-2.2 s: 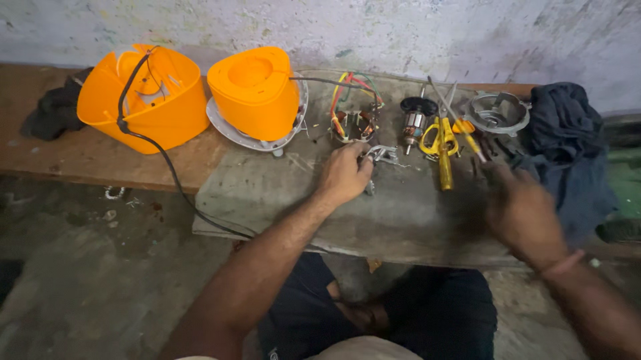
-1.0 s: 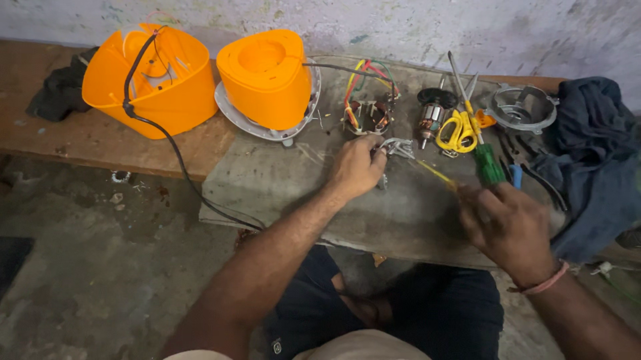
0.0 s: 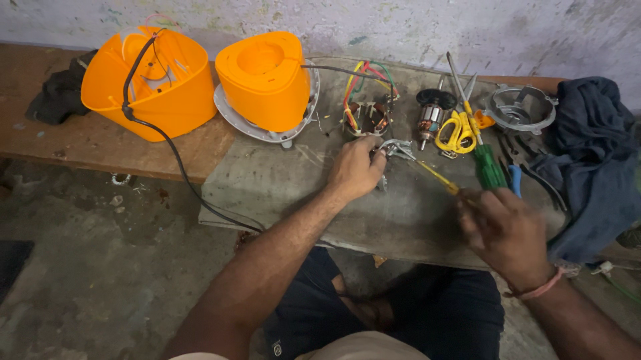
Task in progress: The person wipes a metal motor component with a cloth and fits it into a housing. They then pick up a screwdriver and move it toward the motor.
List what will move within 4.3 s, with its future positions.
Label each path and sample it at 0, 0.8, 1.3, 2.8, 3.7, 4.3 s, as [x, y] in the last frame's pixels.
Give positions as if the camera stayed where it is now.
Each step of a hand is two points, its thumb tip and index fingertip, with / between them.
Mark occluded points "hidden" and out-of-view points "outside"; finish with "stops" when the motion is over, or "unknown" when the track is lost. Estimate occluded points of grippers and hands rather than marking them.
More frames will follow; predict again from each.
yellow-handled screwdriver: [453, 188] [455, 175] [454, 170] [501, 141] [468, 150] [468, 150]
right hand: [458, 209]/[463, 198] [470, 193]/[478, 176] [482, 188]/[467, 161] [499, 170]/[501, 160] [413, 254]/[409, 249] [328, 281]/[334, 280]

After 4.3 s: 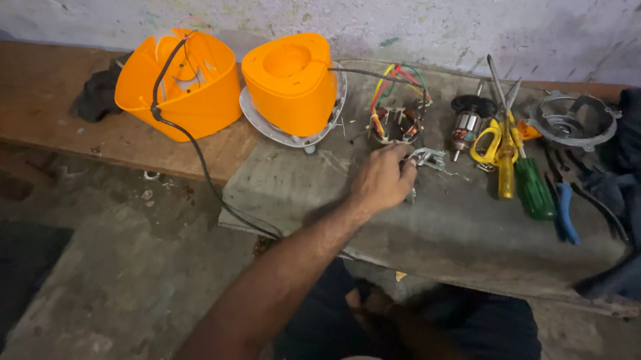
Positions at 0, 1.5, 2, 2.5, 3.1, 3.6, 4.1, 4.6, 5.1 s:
blue-grey cloth: [619, 190] [619, 190] hidden hidden outside hidden [471, 315] [459, 224] [444, 247]
left hand: [412, 160]/[411, 151] [419, 160]/[421, 150] [417, 162]/[422, 147] [410, 169]/[417, 136] [411, 170]/[418, 150] [411, 171]/[417, 153] [416, 183]/[421, 156] [417, 189]/[426, 162] [417, 194]/[425, 160]
right hand: [349, 292]/[355, 292] [430, 334]/[422, 318] unknown

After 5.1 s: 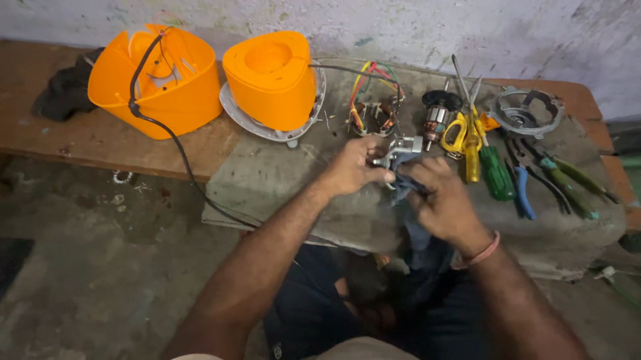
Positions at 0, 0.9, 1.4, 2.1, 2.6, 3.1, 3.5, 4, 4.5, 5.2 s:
blue-grey cloth: [416, 205] [423, 204] [406, 195] [434, 198] [412, 198] [408, 208] [411, 208] [410, 204] [410, 205] [408, 189]
left hand: [389, 179]/[395, 148] [380, 163]/[385, 134] [386, 175]/[395, 139] [390, 173]/[394, 140] [383, 172]/[395, 141] [389, 176]/[395, 143] [378, 177]/[396, 149] [386, 174]/[392, 144] [389, 179]/[392, 146] [385, 172]/[380, 136]
right hand: [411, 197]/[401, 172] [421, 184]/[434, 167] [407, 165]/[415, 150] [457, 168]/[466, 153] [418, 144]/[419, 155] [410, 172]/[415, 155] [421, 138]/[421, 159] [430, 174]/[439, 168] [427, 159]/[429, 159] [407, 185]/[422, 152]

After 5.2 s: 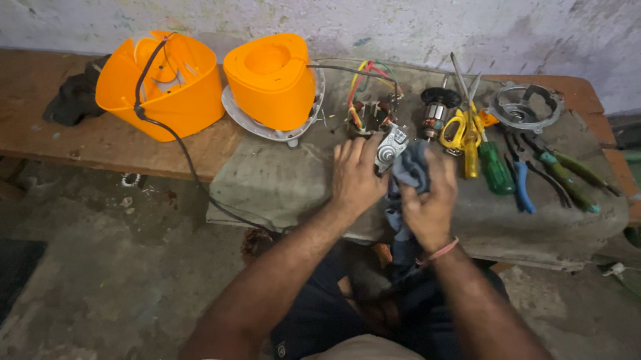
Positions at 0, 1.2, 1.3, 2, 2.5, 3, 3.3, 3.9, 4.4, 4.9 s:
small metal motor bracket: [391, 149] [391, 140] [391, 141] [393, 149] [394, 149] [367, 125] [365, 146] [320, 153] [326, 150] [326, 150]
blue-grey cloth: [409, 185] [418, 178] [388, 169] [445, 197] [431, 201] [427, 200] [427, 200] [425, 202] [432, 201] [432, 205]
left hand: [387, 169]/[381, 132] [385, 172]/[379, 135] [387, 169]/[382, 138] [391, 169]/[382, 139] [400, 166]/[386, 133] [355, 127]/[367, 130] [341, 136]/[362, 146] [307, 151]/[296, 165] [321, 135]/[304, 140] [492, 120]/[517, 90]
right hand: [408, 181]/[423, 147] [429, 171]/[444, 146] [400, 186]/[396, 153] [490, 157]/[494, 145] [459, 168]/[466, 167] [451, 170]/[459, 168] [452, 170]/[460, 165] [448, 171]/[459, 166] [452, 169]/[464, 163] [455, 171]/[464, 167]

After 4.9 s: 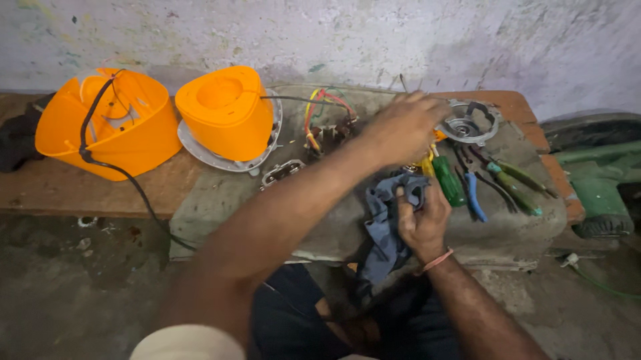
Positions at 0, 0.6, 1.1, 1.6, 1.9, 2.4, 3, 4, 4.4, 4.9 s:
blue-grey cloth: [386, 222] [390, 221] [392, 219] [381, 224] [376, 220] [413, 221] [401, 227] [418, 226] [410, 195] [404, 189]
round metal motor housing: [470, 121] [485, 116] [374, 152] [363, 169] [354, 165] [344, 181] [362, 193] [362, 184] [358, 174] [357, 170]
left hand: [430, 138]/[447, 110] [461, 126]/[465, 123] [353, 194]/[362, 174] [346, 213]/[339, 169] [339, 178]/[347, 148] [306, 189]/[354, 158] [332, 198]/[368, 171] [344, 196]/[363, 168] [345, 185]/[353, 148] [339, 176]/[355, 149]
right hand: [403, 188]/[410, 184] [402, 189]/[412, 181] [427, 181]/[423, 180] [389, 175]/[402, 167] [384, 180]/[390, 172] [425, 168]/[413, 177] [450, 174]/[441, 165] [480, 204]/[481, 227] [386, 221]/[390, 209] [351, 238]/[352, 195]

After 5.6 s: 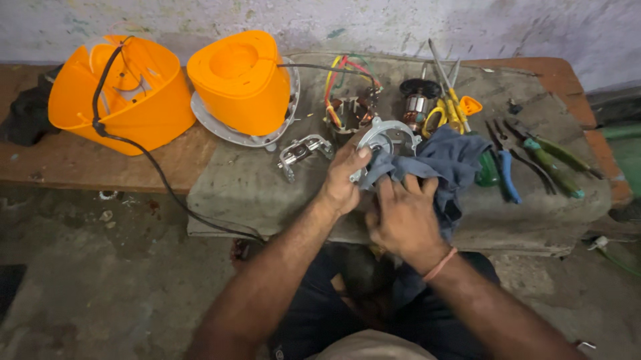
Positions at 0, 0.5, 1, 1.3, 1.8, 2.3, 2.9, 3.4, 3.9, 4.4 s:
blue-grey cloth: [444, 170] [442, 168] [428, 199] [420, 201] [426, 191] [440, 179] [427, 188] stops
left hand: [365, 150]/[384, 126] [370, 153]/[387, 127] [362, 155]/[382, 127] [363, 158]/[380, 124] [371, 158]/[381, 126] [381, 170]/[388, 127] [382, 157]/[388, 126] [380, 161]/[386, 124] stops
right hand: [371, 215]/[380, 186] [376, 206]/[383, 181] [432, 187]/[434, 170] [434, 184]/[432, 161] [386, 202]/[383, 187] [387, 206]/[383, 192] [383, 197]/[389, 189] [384, 196]/[383, 187] [376, 198]/[381, 180] [388, 193]/[377, 173]

